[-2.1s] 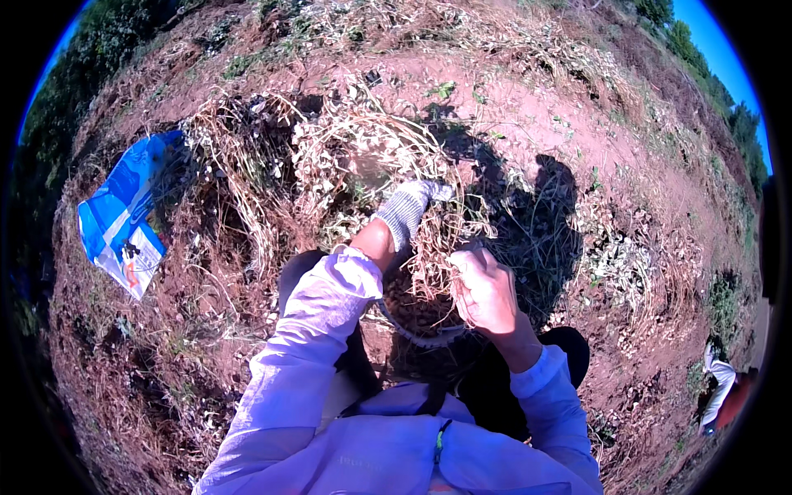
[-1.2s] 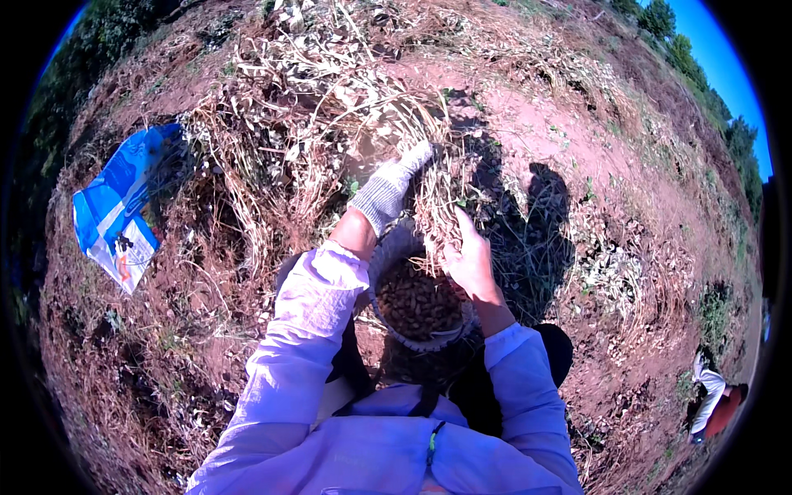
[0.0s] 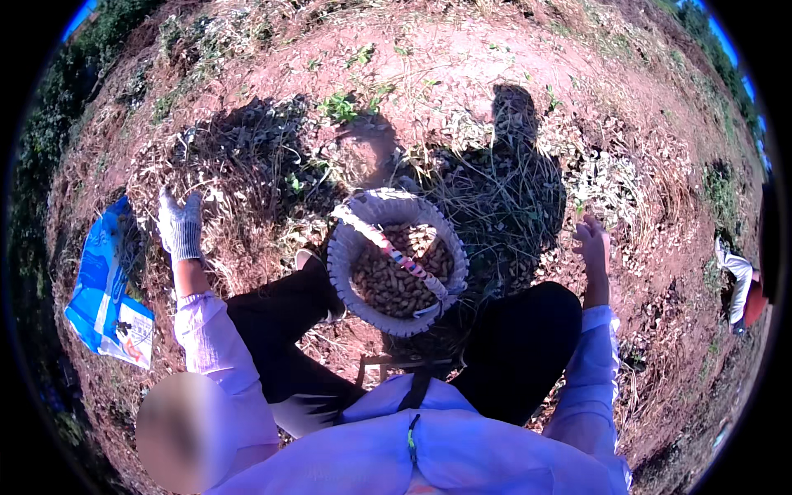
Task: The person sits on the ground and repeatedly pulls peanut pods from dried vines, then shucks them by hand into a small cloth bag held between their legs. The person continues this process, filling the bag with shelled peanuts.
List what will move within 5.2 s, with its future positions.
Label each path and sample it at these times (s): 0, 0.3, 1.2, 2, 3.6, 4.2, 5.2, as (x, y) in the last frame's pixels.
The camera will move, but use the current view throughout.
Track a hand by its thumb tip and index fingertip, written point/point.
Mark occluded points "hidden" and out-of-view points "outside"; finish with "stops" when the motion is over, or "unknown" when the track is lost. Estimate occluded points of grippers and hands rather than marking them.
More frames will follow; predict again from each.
green-stemmed peanut plant with pods: (489, 210) (489, 210) (489, 210) (489, 210) (438, 190) (433, 185) (470, 79)
left hand: (197, 191)/(166, 185) (242, 187)/(222, 160) (315, 203)/(314, 164) (374, 275)/(398, 239) (378, 273)/(393, 256) (384, 278)/(404, 246) (410, 200)/(420, 174)
right hand: (580, 229)/(586, 218) (538, 295)/(565, 273) (573, 222)/(579, 222) (513, 252)/(545, 228) (513, 228)/(523, 210) (490, 235)/(497, 210) (565, 137)/(572, 104)

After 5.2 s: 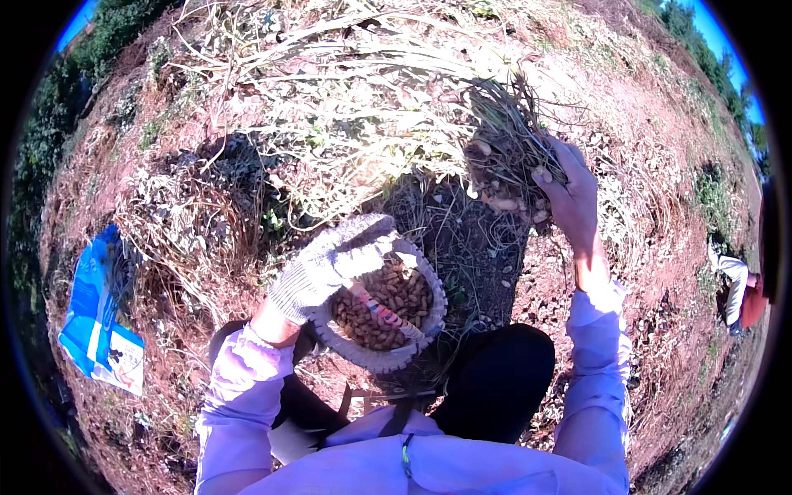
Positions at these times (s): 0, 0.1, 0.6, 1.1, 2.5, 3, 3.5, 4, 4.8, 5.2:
green-stemmed peanut plant with pods: (439, 111) (423, 81) (322, 122) (270, 153) (191, 196) (196, 183) (193, 180) (231, 188) (263, 165) (255, 175)
left hand: (371, 255)/(383, 223) (369, 254)/(382, 223) (313, 215)/(321, 185) (316, 223)/(321, 204) (157, 193)/(167, 176) (160, 194)/(172, 174) (164, 198)/(172, 179) (220, 181)/(237, 164) (271, 170)/(284, 164) (265, 179)/(286, 177)
right hand: (538, 171)/(546, 136) (539, 158)/(545, 116) (463, 196)/(462, 146) (420, 233)/(419, 212) (363, 294)/(359, 274) (325, 315)/(327, 309) (261, 308)/(250, 290) (330, 266)/(334, 253) (359, 336)/(362, 312) (334, 294)/(329, 273)

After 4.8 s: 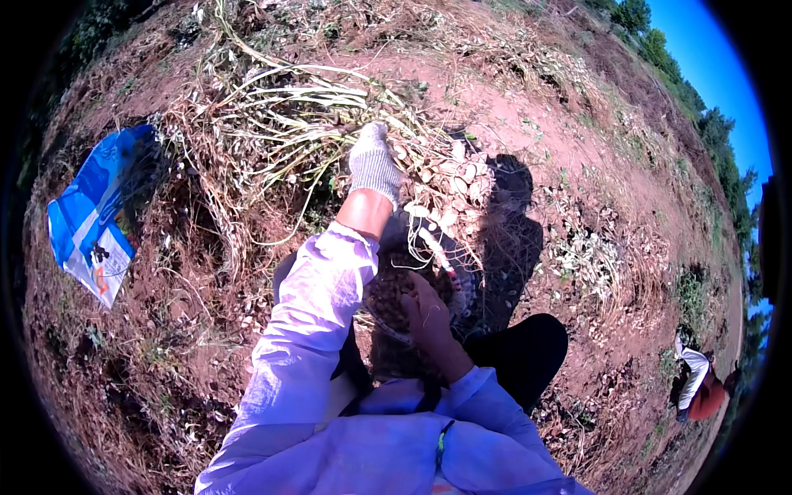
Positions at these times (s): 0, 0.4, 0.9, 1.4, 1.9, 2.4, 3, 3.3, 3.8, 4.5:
green-stemmed peanut plant with pods: (365, 124) (363, 128) (368, 135) (374, 136) (370, 137) (360, 136) (363, 136) (366, 136) (368, 144) (367, 133)
left hand: (380, 130)/(388, 131) (381, 134)/(397, 141) (390, 141)/(402, 152) (392, 144)/(400, 145) (389, 146)/(401, 155) (375, 143)/(383, 148) (385, 149)/(390, 151) (386, 149)/(393, 147) (384, 146)/(398, 154) (388, 139)/(398, 147)
right hand: (408, 296)/(416, 276) (434, 240)/(426, 225) (426, 257)/(414, 239) (428, 230)/(426, 217) (422, 234)/(406, 238) (408, 256)/(412, 236) (430, 227)/(416, 221) (435, 221)/(418, 217) (422, 235)/(412, 237) (427, 302)/(422, 278)

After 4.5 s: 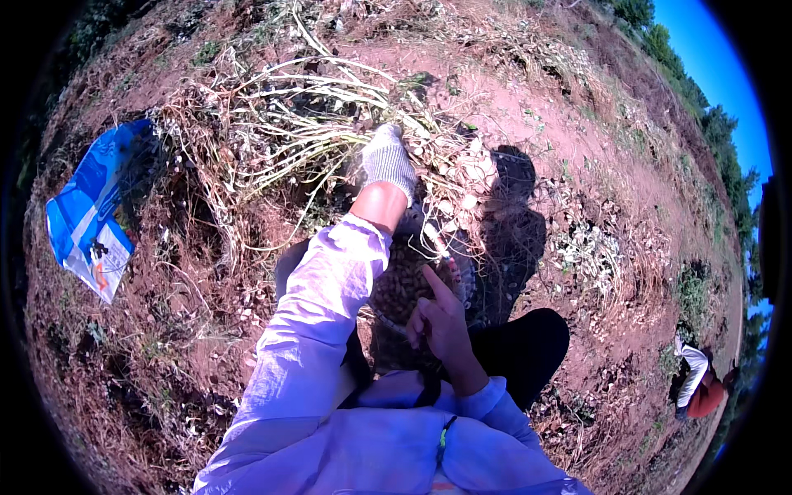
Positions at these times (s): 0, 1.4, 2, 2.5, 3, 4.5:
green-stemmed peanut plant with pods: (371, 124) (361, 110) (372, 122) (368, 124) stops
left hand: (393, 130)/(403, 139) (367, 115)/(382, 115) (385, 127)/(396, 132) (395, 144)/(384, 134) (384, 133)/(394, 137) (378, 131)/(392, 134)
right hand: (429, 296)/(425, 271) (421, 284)/(420, 288) (453, 219)/(442, 209) (436, 219)/(423, 232) (442, 237)/(441, 224) (427, 228)/(422, 215)

